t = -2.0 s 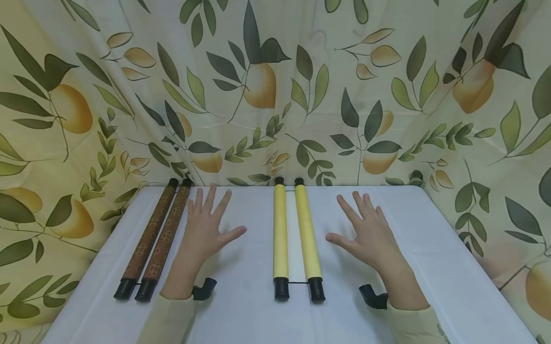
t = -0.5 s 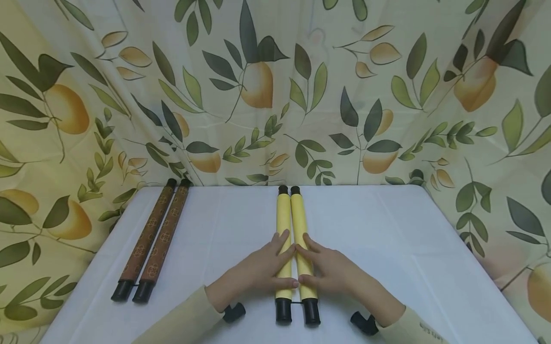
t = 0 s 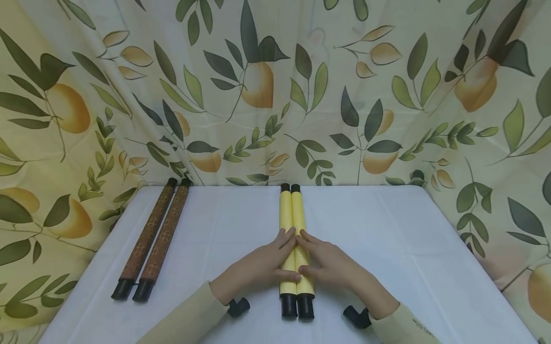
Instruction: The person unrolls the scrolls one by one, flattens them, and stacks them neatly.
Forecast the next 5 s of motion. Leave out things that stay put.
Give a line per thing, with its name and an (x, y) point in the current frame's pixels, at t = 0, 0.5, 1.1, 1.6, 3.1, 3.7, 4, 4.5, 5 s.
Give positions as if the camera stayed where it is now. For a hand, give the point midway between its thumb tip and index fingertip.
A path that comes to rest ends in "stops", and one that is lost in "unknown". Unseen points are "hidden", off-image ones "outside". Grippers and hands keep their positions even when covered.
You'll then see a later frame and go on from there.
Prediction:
left hand: (309, 255) (309, 248) (302, 251) (296, 253) (288, 246) (281, 247) (280, 246) (278, 244) (275, 245)
right hand: (307, 252) (306, 246) (305, 251) (309, 250) (321, 249) (322, 250) (325, 250) (328, 249) (332, 248)

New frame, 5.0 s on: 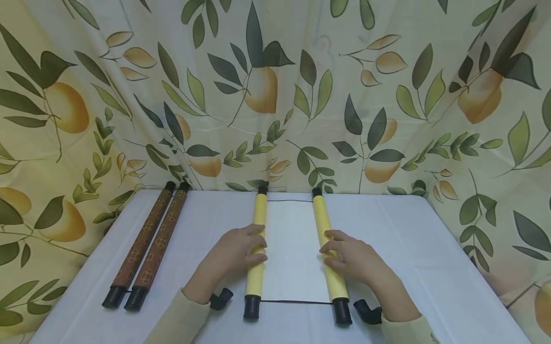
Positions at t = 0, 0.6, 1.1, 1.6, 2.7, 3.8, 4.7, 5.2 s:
left hand: (275, 253) (273, 252) (272, 252) (270, 252) (263, 252) (258, 252) (253, 256) (251, 258)
right hand: (333, 257) (338, 255) (342, 255) (343, 257) (352, 258) (355, 260) (364, 262) (367, 265)

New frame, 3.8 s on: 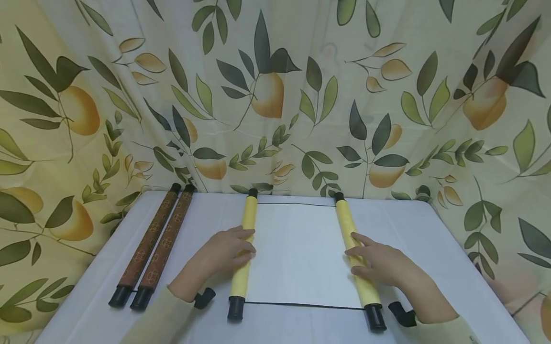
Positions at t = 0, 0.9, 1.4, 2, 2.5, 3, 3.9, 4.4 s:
left hand: (262, 254) (257, 259) (255, 260) (251, 261) (248, 259) (246, 262) (240, 261) (234, 258)
right hand: (358, 264) (368, 267) (371, 269) (375, 269) (379, 269) (384, 273) (393, 271) (397, 275)

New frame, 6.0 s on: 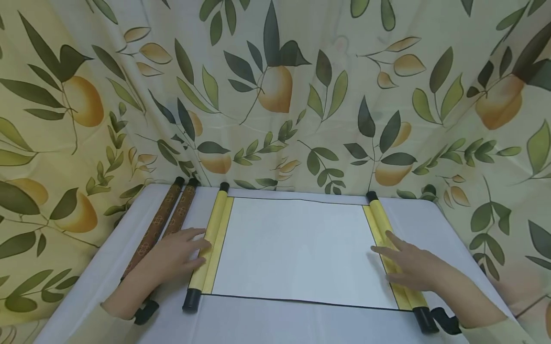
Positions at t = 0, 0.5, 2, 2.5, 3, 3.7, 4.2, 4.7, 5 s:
brown patterned scroll: (163, 234) (161, 237) (163, 249) (193, 233) (231, 233) (279, 231) (287, 228) stops
left hand: (217, 252) (168, 236) (174, 236) (201, 220) (240, 222) (289, 220) stops
right hand: (386, 263) (293, 247) (173, 238) (201, 229) (238, 227) (288, 225) (300, 222) stops

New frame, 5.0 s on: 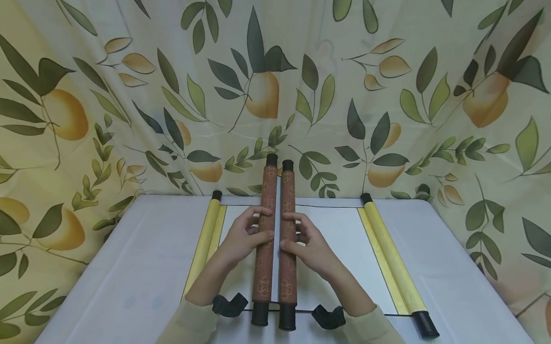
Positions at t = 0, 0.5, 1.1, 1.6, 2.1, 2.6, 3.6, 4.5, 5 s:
left hand: (282, 224) (281, 222) (280, 221) (279, 222) (278, 220) (276, 219) (273, 218) stops
right hand: (292, 229) (293, 228) (296, 227) (296, 227) (297, 226) (298, 226) (299, 226) stops

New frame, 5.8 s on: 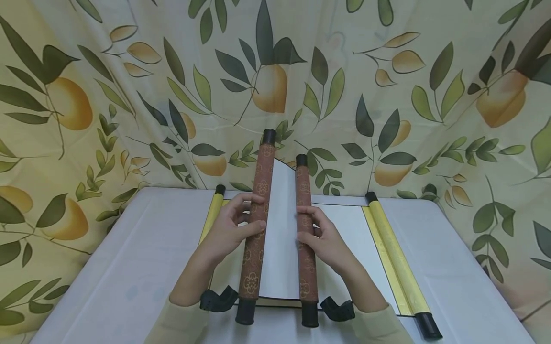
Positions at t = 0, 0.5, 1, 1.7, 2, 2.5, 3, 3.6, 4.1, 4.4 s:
left hand: (274, 212) (272, 211) (270, 209) (266, 207) (263, 205) (259, 204) (255, 203) (253, 203) (250, 202) (248, 201)

